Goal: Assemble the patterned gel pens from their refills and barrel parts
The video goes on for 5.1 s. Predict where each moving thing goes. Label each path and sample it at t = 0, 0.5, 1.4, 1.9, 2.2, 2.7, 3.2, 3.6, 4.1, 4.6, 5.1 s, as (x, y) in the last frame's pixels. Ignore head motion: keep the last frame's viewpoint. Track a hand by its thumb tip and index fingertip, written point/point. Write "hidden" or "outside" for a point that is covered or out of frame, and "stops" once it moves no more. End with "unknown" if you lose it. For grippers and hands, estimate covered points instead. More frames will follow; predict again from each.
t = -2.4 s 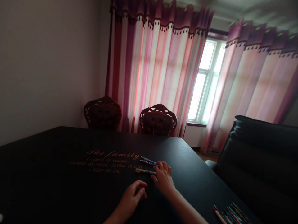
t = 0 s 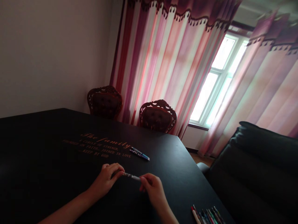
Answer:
gray patterned pen barrel with ornament: (125, 174) (120, 168) (120, 169) (117, 169) (115, 170) (112, 170) (113, 169) (115, 169) (119, 167) stops
gray pen grip section: (137, 179) (148, 175) (144, 181) (140, 183) (139, 179) (147, 177) (144, 177) (142, 179) (132, 177) (143, 175) (131, 175)
white pen refill: hidden (139, 177) (134, 183) (129, 185) (130, 180) (130, 185) (129, 185) (127, 183) stops
left hand: (125, 172)/(125, 175) (119, 167)/(119, 168) (119, 169)/(121, 166) (121, 172)/(127, 167) (126, 184)/(134, 180) (123, 186)/(130, 181) (123, 182)/(130, 172) (115, 170)/(116, 169) (120, 173)/(122, 169) (120, 174)/(120, 177) (122, 172)/(118, 177)
right hand: (141, 176)/(139, 179) (150, 171)/(150, 175) (149, 182)/(145, 180) (144, 183)/(142, 180) (143, 179)/(142, 176) (151, 177)/(149, 175) (149, 177)/(146, 174) (147, 181)/(145, 178) (133, 180)/(129, 177) (140, 174)/(137, 172) (136, 175)/(131, 173)

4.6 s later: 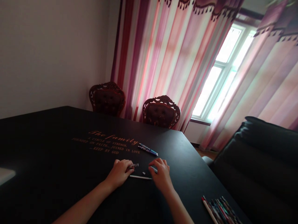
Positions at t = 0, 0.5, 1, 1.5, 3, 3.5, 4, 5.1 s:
gray patterned pen barrel with ornament: (133, 166) (132, 165) (132, 162) (132, 163) (130, 159) (132, 159) (134, 163) (135, 165)
gray pen grip section: (154, 169) (143, 169) (145, 168) (148, 172) hidden (150, 172) stops
small gray pen connector: (144, 173) (144, 173) (144, 173) (144, 173) (144, 173) (146, 171) (145, 164) (143, 165)
left hand: (133, 169)/(133, 172) (134, 168)/(131, 172) (136, 164)/(132, 170) (137, 166)/(132, 172) (132, 156)/(134, 155) (134, 158)/(135, 156) (136, 168)/(141, 163) (138, 170)/(142, 166)
right hand: (151, 169)/(149, 167) (148, 170)/(142, 168) (150, 168)/(146, 165) (151, 169)/(150, 165) (149, 167)/(146, 168) (146, 172)/(145, 173) (147, 166)/(144, 167) (145, 167)/(142, 166)

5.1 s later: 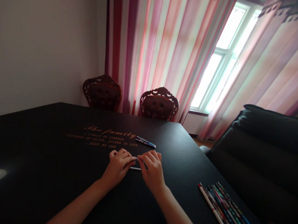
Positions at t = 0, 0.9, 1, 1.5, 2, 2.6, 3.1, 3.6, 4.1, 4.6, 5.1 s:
gray patterned pen barrel with ornament: (131, 158) (124, 152) (125, 152) (128, 156) (129, 157) (127, 155) (128, 157) (130, 158) (131, 159) (132, 162) (131, 159)
gray pen grip section: (146, 165) (146, 165) (146, 165) (146, 165) (145, 163) (149, 151) (149, 153) (146, 155) (141, 157) (142, 161) (141, 159)
white pen refill: (138, 169) (139, 157) (139, 158) (139, 158) (134, 147) (136, 154) (138, 155) (138, 157) hidden hidden hidden
left hand: (134, 162)/(139, 158) (128, 157)/(132, 155) (128, 157)/(132, 155) (129, 159)/(136, 156) (130, 156)/(133, 154) (128, 158)/(132, 155) (128, 159)/(133, 157) (130, 160)/(135, 157) (131, 161)/(136, 159) (131, 163)/(137, 163) (130, 161)/(136, 160)
right hand: (141, 160)/(138, 159) (145, 158)/(143, 161) (145, 159)/(143, 161) (145, 158)/(143, 161) (148, 162)/(151, 165) (155, 152)/(153, 152) (154, 152)/(152, 153) (150, 154)/(148, 154) (147, 156)/(145, 156) (145, 154)/(148, 169) (145, 155)/(146, 165)

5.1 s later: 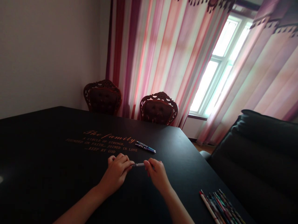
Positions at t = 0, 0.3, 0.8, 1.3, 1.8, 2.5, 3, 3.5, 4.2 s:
gray patterned pen barrel with ornament: (131, 165) (131, 165) (131, 166) (130, 165) (133, 157) (132, 158) (181, 173) (208, 208) (202, 199)
gray pen grip section: (141, 164) (141, 165) (142, 165) (141, 163) (146, 158) (145, 163) (193, 189) outside hidden
left hand: (130, 166)/(136, 166) (130, 167)/(136, 166) (130, 168)/(138, 164) (131, 166)/(136, 165) (126, 156)/(127, 151) (124, 152)/(126, 155) (127, 155)/(130, 157) (128, 157)/(131, 159) (131, 159)/(133, 162)
right hand: (146, 161)/(146, 171) (146, 160)/(148, 171) (147, 159)/(148, 172) (145, 161)/(146, 170) (150, 157)/(147, 159) (145, 164)/(144, 164) (196, 190)/(194, 193) outside (145, 155)/(147, 150)

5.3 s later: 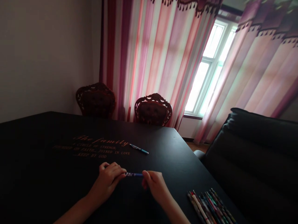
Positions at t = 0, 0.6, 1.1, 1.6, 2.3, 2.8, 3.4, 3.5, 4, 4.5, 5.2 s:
blue patterned pen barrel: (126, 175) (127, 175) (127, 174) (121, 171) (120, 175) (119, 175) stops
blue pen cap with clip: (140, 175) (139, 177) (140, 175) (153, 170) (147, 170) (142, 176) (135, 185) (135, 185) (135, 188) (134, 192) (152, 170)
dark pen refill: hidden hidden hidden (142, 177) (135, 175) (129, 180) hidden hidden hidden hidden (131, 180)
white pen grip section: hidden hidden hidden hidden hidden (138, 182) (132, 194) (132, 194) (131, 198) (130, 200) hidden
left hand: (125, 175)/(128, 174) (125, 176)/(128, 175) (126, 175)/(128, 174) (117, 173)/(124, 171) (122, 181)/(124, 180) (127, 185)/(132, 174) (133, 201)/(136, 184) (133, 200)/(136, 184) (131, 199)/(135, 187) (130, 200)/(134, 190) (132, 208)/(135, 207)
right hand: (144, 171)/(143, 185) (143, 174)/(143, 177) (143, 174)/(142, 173) (155, 163)/(153, 169) (147, 170)/(146, 170) (140, 181)/(140, 177) (134, 186)/(134, 187) (133, 186)/(134, 188) (132, 189)/(132, 192) (135, 183)/(132, 190) (154, 163)/(151, 167)

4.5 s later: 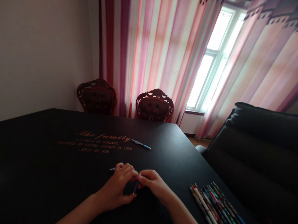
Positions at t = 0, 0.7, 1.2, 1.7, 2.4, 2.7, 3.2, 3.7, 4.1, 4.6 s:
blue pen cap with clip: (137, 185) (154, 164) (138, 174) (136, 175) (129, 174) (129, 172) (129, 172) (129, 176) (129, 176) (131, 170)
white pen grip section: (134, 193) hidden hidden (139, 176) (144, 167) (140, 171) (142, 169) (143, 180) (143, 180) (143, 169)
left hand: (133, 193)/(137, 183) (136, 200)/(139, 199) (136, 179)/(134, 185) (137, 177)/(133, 184) (132, 177)/(132, 175) (133, 175)/(132, 174) (130, 175)/(135, 170) (114, 153)/(114, 155) (118, 158)/(117, 160) (128, 172)/(129, 171)
right hand: (138, 177)/(135, 183) (156, 158)/(153, 162) (137, 177)/(138, 179) (141, 175)/(141, 175) (147, 169)/(147, 168) (144, 172)/(143, 172) (147, 171)/(145, 169) (158, 168)/(157, 168) (154, 174)/(152, 171) (147, 172)/(147, 171)

